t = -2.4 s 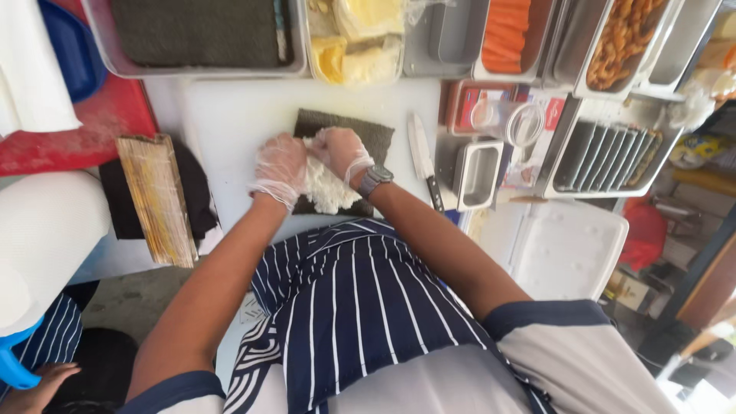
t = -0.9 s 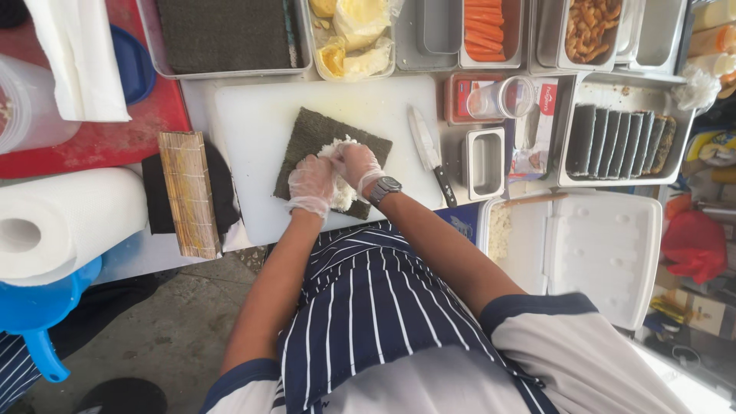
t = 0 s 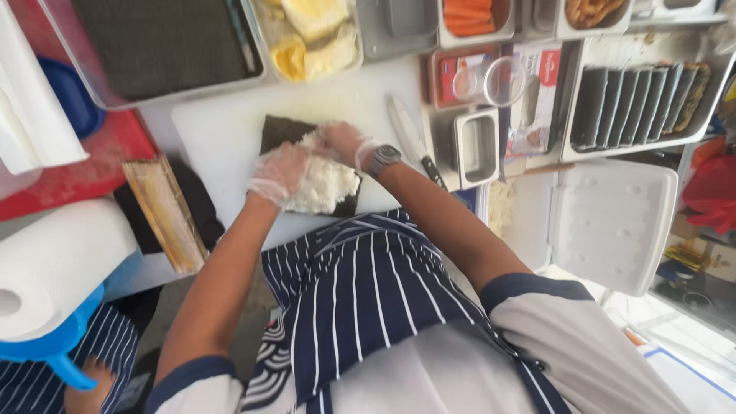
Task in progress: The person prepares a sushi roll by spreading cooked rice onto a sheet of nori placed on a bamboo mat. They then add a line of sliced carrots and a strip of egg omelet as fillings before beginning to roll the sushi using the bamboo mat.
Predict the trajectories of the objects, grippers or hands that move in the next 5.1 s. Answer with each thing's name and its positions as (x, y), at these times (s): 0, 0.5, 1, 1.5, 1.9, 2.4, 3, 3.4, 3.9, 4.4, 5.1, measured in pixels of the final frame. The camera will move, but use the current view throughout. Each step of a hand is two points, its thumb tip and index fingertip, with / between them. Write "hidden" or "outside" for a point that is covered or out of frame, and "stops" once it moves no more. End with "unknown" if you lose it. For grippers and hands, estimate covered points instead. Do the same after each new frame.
nori sheet topped with white rice: (313, 168) (321, 169) (318, 178) (311, 176) (310, 185) (315, 181) (316, 194) (301, 190) (307, 191) (306, 193) (313, 203)
left hand: (306, 165)/(299, 162) (305, 154)/(297, 155) (308, 161)/(303, 159) (314, 148)/(308, 146) (253, 159)/(241, 154) (289, 187)/(267, 188) (331, 221)/(336, 216) (310, 226)/(303, 232) (284, 205)/(276, 209) (272, 214)/(264, 219) (282, 211)/(278, 213)
right hand: (318, 158)/(326, 154) (313, 135)/(315, 130) (338, 147)/(342, 146) (329, 147)/(335, 148) (376, 149)/(376, 152) (350, 212)/(356, 207) (323, 173)/(329, 167) (302, 190)/(311, 180) (287, 188)/(289, 182) (273, 189)/(279, 185) (299, 203)/(311, 202)

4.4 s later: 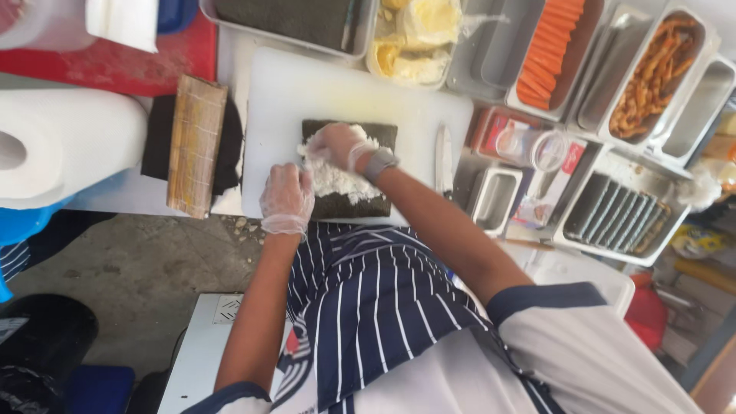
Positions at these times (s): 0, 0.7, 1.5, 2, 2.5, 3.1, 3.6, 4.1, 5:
left hand: (309, 174)/(297, 176) (316, 176)/(308, 177) (325, 188)/(318, 184) (319, 169)/(314, 165) (321, 150)/(310, 145) (320, 142)/(307, 142) (313, 137)/(304, 132) (336, 161)/(328, 156) (353, 172)/(345, 164)
right hand: (314, 152)/(320, 152) (335, 176)/(344, 180) (342, 181)/(356, 177) (335, 166)/(347, 162) (334, 136)/(338, 132) (329, 128)/(330, 121) (316, 131)/(319, 127) (350, 147)/(353, 143) (392, 158)/(394, 158)

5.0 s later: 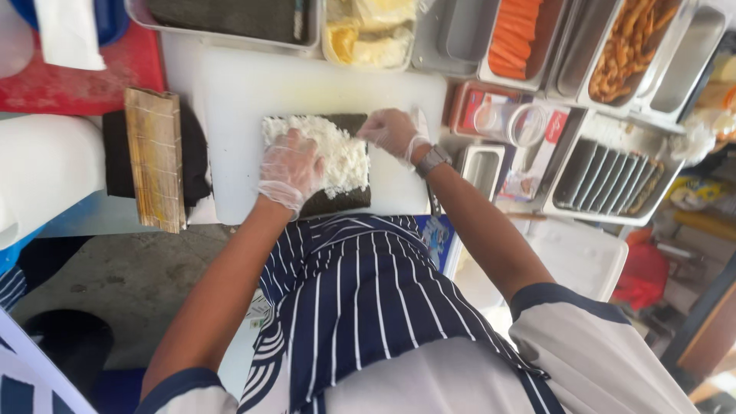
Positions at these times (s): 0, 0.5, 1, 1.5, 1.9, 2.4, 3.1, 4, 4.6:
nori sheet topped with white rice: (319, 163) (316, 153) (315, 152) (319, 157) (319, 151) (320, 163) (318, 151) (319, 144) (312, 139)
left hand: (316, 158)/(307, 151) (340, 142)/(327, 143) (326, 122)/(321, 121) (336, 119)/(332, 114) (335, 163)/(322, 157) (342, 158)/(336, 163) (342, 127)/(333, 121) (322, 112)/(326, 103) (331, 132)/(328, 130)
right hand: (355, 137)/(359, 136) (344, 141)/(348, 144) (339, 122)/(345, 128) (351, 121)/(355, 124) (357, 161)/(361, 161) (353, 157)/(351, 158) (356, 123)/(357, 127) (358, 124)/(360, 123) (346, 129)/(348, 134)

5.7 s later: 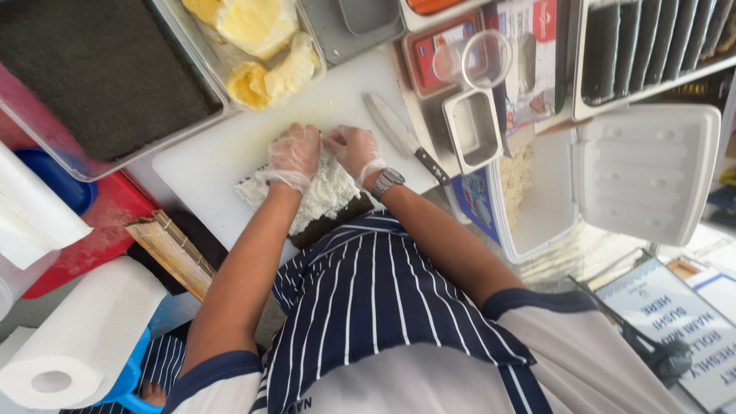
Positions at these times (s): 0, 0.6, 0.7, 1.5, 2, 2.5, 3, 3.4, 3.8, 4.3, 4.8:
nori sheet topped with white rice: (305, 189) (307, 190) (310, 186) (319, 198) (308, 187) (316, 198) (318, 191) (321, 190) (316, 196) (306, 192) (310, 196)
left hand: (311, 140)/(306, 134) (268, 140)/(261, 141) (267, 156)/(256, 158) (264, 186)/(265, 188) (341, 208)/(331, 205) (340, 188)/(334, 187) (346, 181)/(336, 184) (354, 179)/(351, 182) (298, 212)/(301, 214) (293, 255)/(297, 253) (267, 262)/(269, 262)
right hand: (325, 140)/(331, 139) (327, 145)/(332, 141) (321, 147)/(328, 143) (322, 130)/(323, 123) (348, 184)/(352, 179) (345, 172)/(349, 167) (369, 145)/(374, 142) (358, 173)/(361, 168) (349, 173)/(350, 168) (282, 165)/(274, 126) (280, 175)/(286, 140)

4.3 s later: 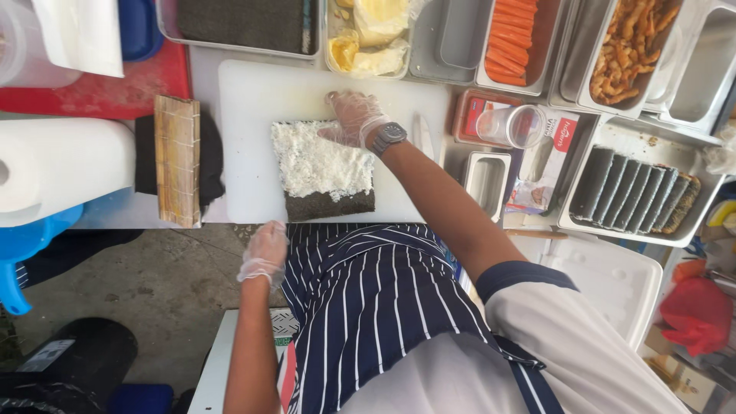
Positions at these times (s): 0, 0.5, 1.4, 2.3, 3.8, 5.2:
nori sheet topped with white rice: (324, 169) (326, 173) (347, 159) (334, 161) (330, 165) (335, 180)
left hand: (278, 223)/(278, 227) (251, 216)/(248, 221) (258, 205)/(254, 206) (333, 160)/(333, 154) (343, 185)/(339, 182) (320, 164)/(315, 160)
right hand: (321, 131)/(331, 100) (317, 137)/(333, 116) (368, 192)/(363, 193) (341, 156)/(348, 155) (349, 179)/(358, 182) (389, 147)/(386, 141)

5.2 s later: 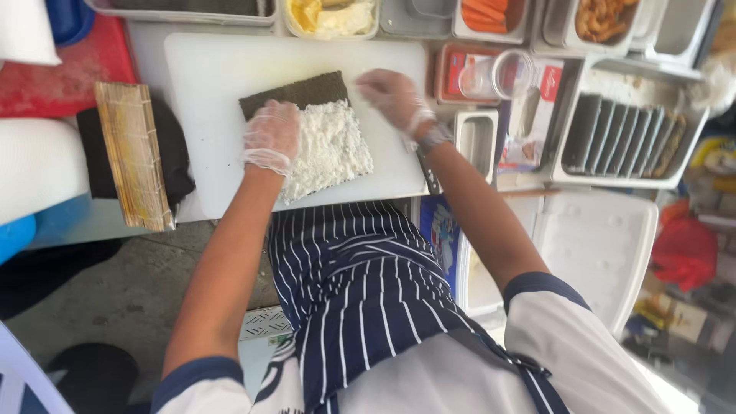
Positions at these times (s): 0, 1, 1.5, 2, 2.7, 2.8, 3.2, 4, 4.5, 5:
nori sheet topped with white rice: (307, 137) (301, 113) (291, 119) (301, 126) (294, 121) (293, 121) (291, 124) (281, 126) (272, 112) (276, 109)
left hand: (288, 120)/(283, 116) (318, 116)/(320, 110) (323, 92)/(318, 89) (314, 92)/(300, 94) (325, 142)/(317, 139) (320, 145)/(314, 141) (316, 115)/(314, 120) (254, 168)/(228, 167) (240, 149)/(218, 152) (183, 155)/(181, 151)
right hand: (363, 91)/(359, 85) (341, 127)/(346, 130) (333, 97)/(338, 99) (360, 105)/(358, 108) (343, 152)/(350, 151) (340, 148)/(346, 145) (340, 131)/(341, 134) (328, 128)/(332, 118) (334, 132)/(339, 129) outside

